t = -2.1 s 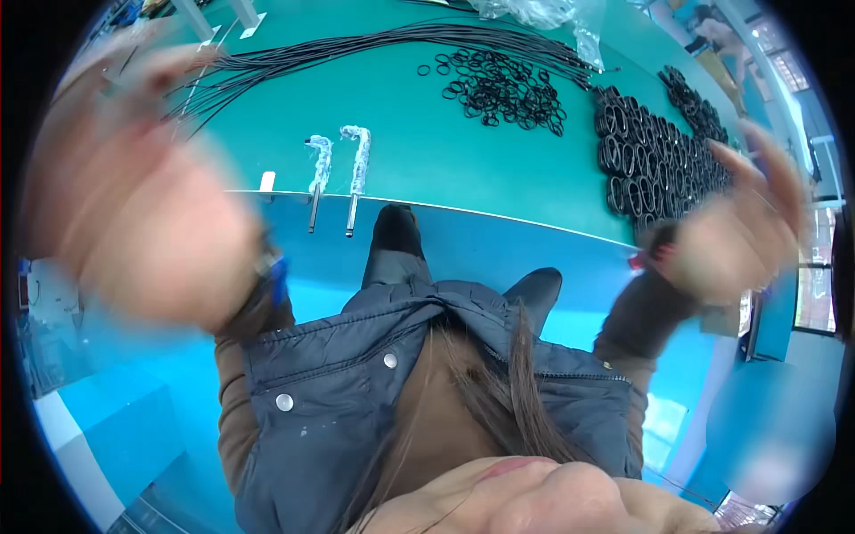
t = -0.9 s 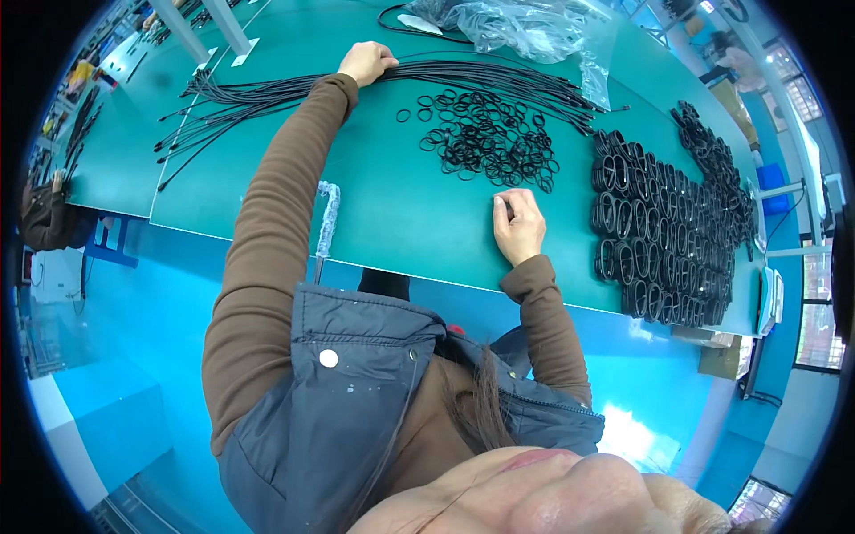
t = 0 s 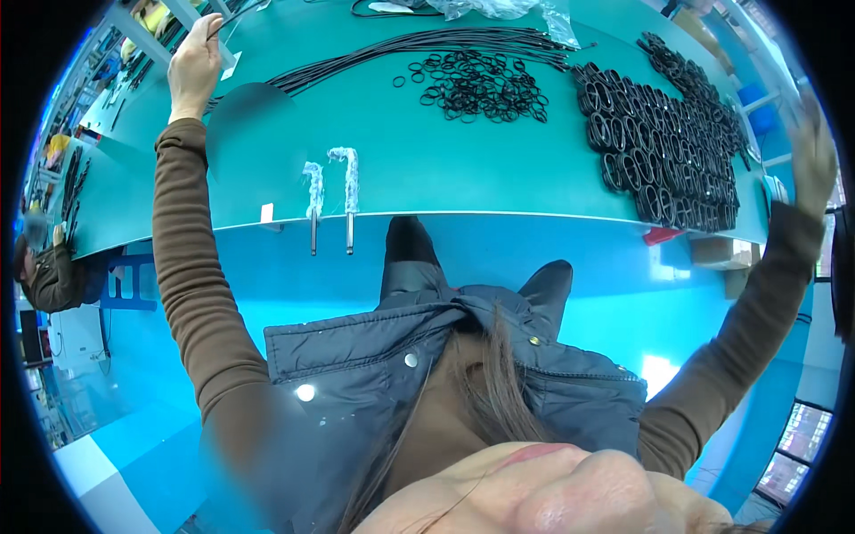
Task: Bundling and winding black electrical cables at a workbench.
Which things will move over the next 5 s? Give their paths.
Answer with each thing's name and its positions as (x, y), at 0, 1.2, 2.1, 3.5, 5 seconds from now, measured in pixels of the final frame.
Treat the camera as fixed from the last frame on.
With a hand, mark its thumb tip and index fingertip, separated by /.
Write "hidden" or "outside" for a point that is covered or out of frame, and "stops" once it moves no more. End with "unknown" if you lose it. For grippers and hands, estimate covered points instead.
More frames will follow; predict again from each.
black electrical cable: (238, 13) (508, 216) (480, 204) (500, 254) (509, 243)
left hand: (224, 34)/(226, 20) (538, 235)/(564, 245) (505, 182)/(534, 186) (520, 248)/(544, 259) (517, 251)/(530, 239)
right hand: (785, 122)/(785, 108) (512, 228)/(512, 215) (506, 271)/(504, 271) (516, 236)/(509, 243) (527, 230)/(522, 213)

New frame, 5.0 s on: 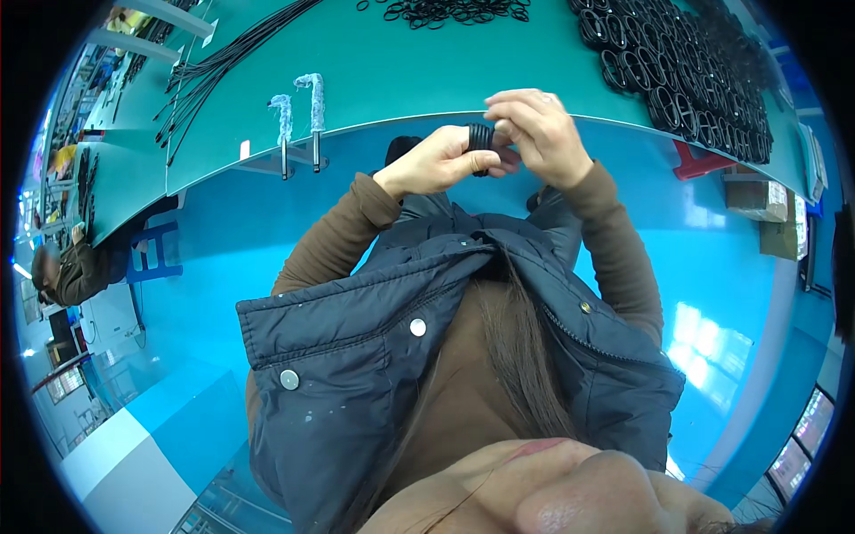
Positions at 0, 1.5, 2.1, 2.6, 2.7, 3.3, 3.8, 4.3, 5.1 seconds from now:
black electrical cable: (481, 144) (502, 120) (507, 103) (478, 110) (474, 110) (341, 93) (287, 71) (343, 65) (453, 165)
small black rubber band: hidden hidden hidden hidden hidden hidden (339, 43) (378, 77) hidden
left hand: (490, 152)/(509, 140) (510, 148)/(518, 149) (486, 110)/(483, 95) (483, 133)/(488, 140) (478, 134)/(483, 140) (362, 108)/(369, 108) (309, 76)/(315, 73) (349, 70)/(364, 69) (459, 205)/(466, 198)
right hand: (498, 127)/(492, 109) (481, 127)/(461, 112) (490, 87)/(480, 85) (454, 110)/(447, 104) (448, 112)/(442, 105) (342, 56)/(336, 47) (346, 42)/(347, 45) (395, 74)/(389, 78) (471, 189)/(459, 189)

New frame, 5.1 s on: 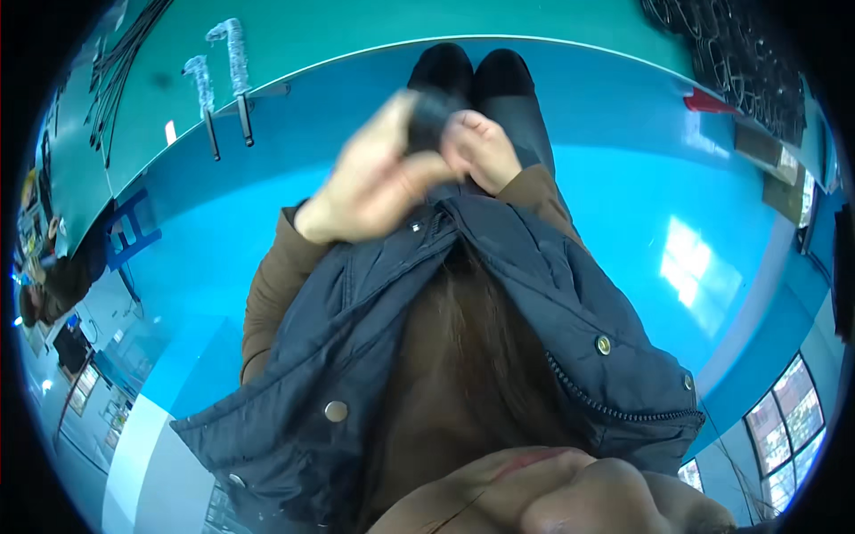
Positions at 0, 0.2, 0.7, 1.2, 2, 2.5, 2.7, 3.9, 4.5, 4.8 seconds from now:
black electrical cable: (430, 123) (508, 316) (463, 317) (380, 371) (389, 48) outside outside hidden outside outside
left hand: (442, 182)/(451, 172) (468, 332)/(472, 319) (437, 333)/(434, 326) (397, 360)/(385, 358) (416, 91)/(424, 76) (473, 12)/(483, 4) outside outside (442, 13)/(456, 11) (459, 10)/outside
right hand: (457, 124)/(441, 123) (486, 105)/(457, 103) (582, 150)/(560, 126) (589, 390)/(543, 377) (507, 143)/(503, 141) (468, 148)/(467, 149) (466, 160)/(465, 162) (494, 170)/(497, 172) (490, 133)/(493, 138) (443, 154)/(436, 132)

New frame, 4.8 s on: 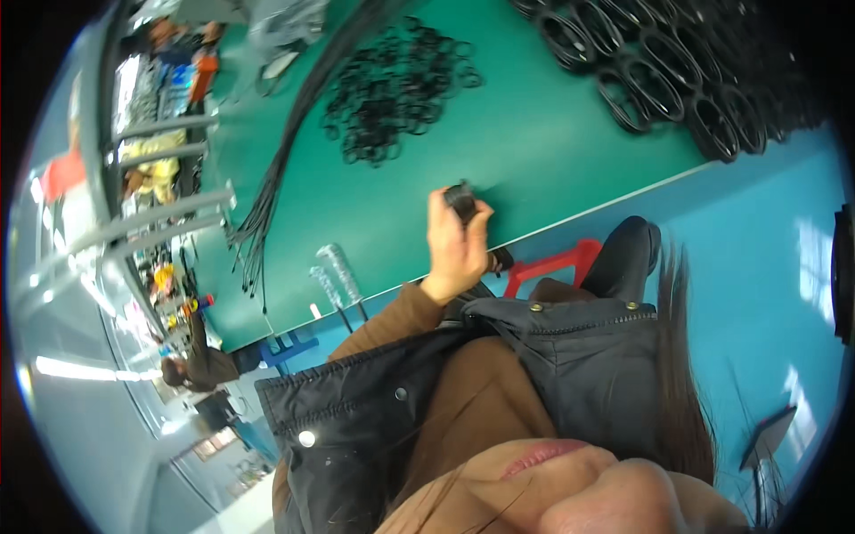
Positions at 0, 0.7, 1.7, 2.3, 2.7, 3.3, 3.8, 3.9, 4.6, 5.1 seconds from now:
black electrical cable: (461, 203) (434, 274) (444, 255) (393, 261) (411, 244) (429, 244) (439, 236) (440, 238) (454, 209) hidden
small black rubber band: hidden (487, 286) (449, 259) (398, 265) (411, 258) (429, 246) (439, 238) hidden hidden hidden
left hand: (483, 216)/(483, 206) (458, 289)/(463, 280) (454, 276)/(456, 267) (404, 274)/(417, 267) (429, 270)/(443, 260) (421, 268)/(440, 240) (438, 269)/(450, 226) (455, 270)/(454, 224) (475, 245)/(452, 218) (474, 243)/(469, 222)
right hand: (541, 293)/(537, 269) (497, 291)/(499, 289) (460, 258)/(419, 247) (450, 252)/(432, 231) (408, 249)/(403, 230) (418, 241)/(416, 227) (424, 236)/(424, 220) (424, 239)/(426, 222) (440, 218)/(441, 190) unknown

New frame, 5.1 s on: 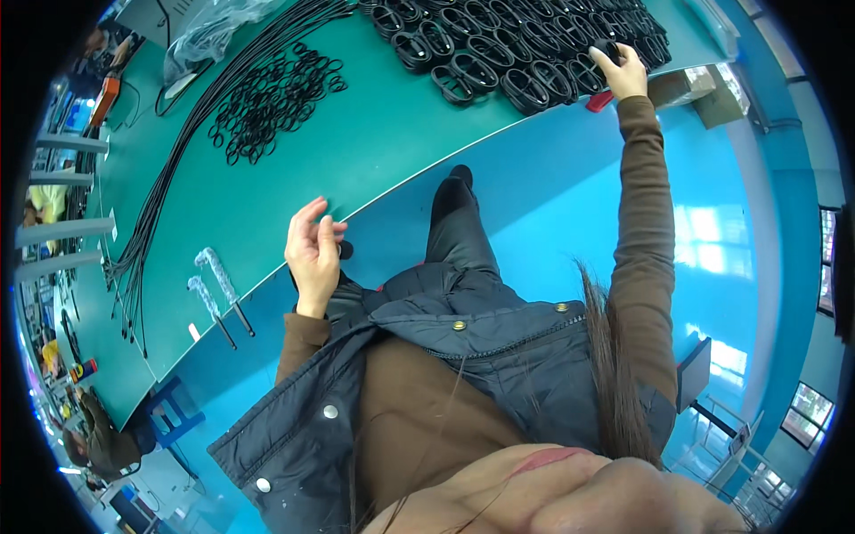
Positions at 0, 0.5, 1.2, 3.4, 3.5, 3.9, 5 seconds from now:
black electrical cable: (605, 56) (575, 69) hidden hidden hidden hidden hidden
black electrical cable: hidden hidden hidden outside (244, 99) (288, 254) (280, 260)
left hand: (331, 220)/(325, 203) (326, 217)/(326, 203) (545, 232)/(541, 220) (81, 296)/(77, 284) (118, 316)/(122, 298) (265, 279)/(299, 295) (226, 264)/(270, 231)
right hand: (587, 49)/(602, 44) (563, 64)/(577, 62) outside unknown

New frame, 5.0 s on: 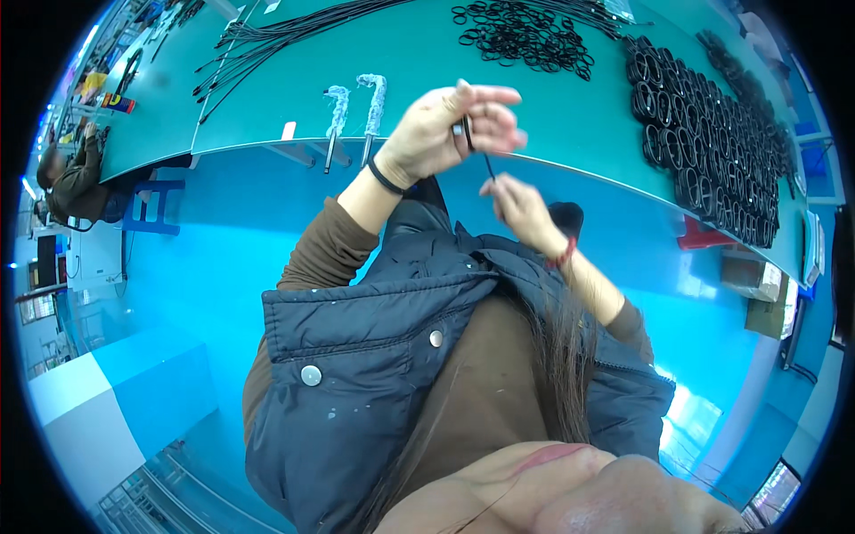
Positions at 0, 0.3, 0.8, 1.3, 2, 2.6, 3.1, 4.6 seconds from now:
black electrical cable: (470, 136) (460, 107) (504, 164) (490, 153) (498, 171) (496, 172) (468, 118) (504, 142)
left hand: (465, 89)/(521, 107) (464, 76)/(496, 73) (513, 153)/(541, 160) (497, 138)/(520, 137) (509, 173)/(534, 171) (514, 158)/(544, 165) (479, 107)/(501, 96) (515, 158)/(533, 151)
right hand: (495, 186)/(490, 195) (521, 217)/(515, 213) (540, 134)/(531, 130) (533, 180)/(530, 176) (534, 135)/(531, 132) (521, 149)/(513, 155) (520, 210)/(510, 202) (559, 118)/(497, 118)

